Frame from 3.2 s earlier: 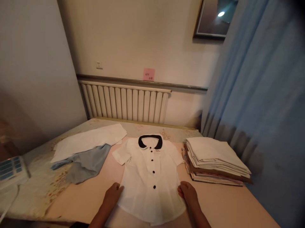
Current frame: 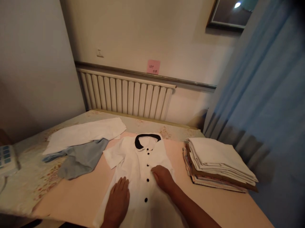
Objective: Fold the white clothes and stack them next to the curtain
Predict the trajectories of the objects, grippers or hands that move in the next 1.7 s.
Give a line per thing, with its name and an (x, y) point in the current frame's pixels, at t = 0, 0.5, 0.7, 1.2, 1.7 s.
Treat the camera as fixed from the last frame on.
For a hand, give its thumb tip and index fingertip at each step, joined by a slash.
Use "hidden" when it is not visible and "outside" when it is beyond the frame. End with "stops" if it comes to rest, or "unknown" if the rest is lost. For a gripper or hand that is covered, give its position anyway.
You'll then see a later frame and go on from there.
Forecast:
right hand: (154, 172)/(151, 173) (174, 171)/(173, 168) (171, 167)/(171, 165) (174, 160)/(174, 162) unknown

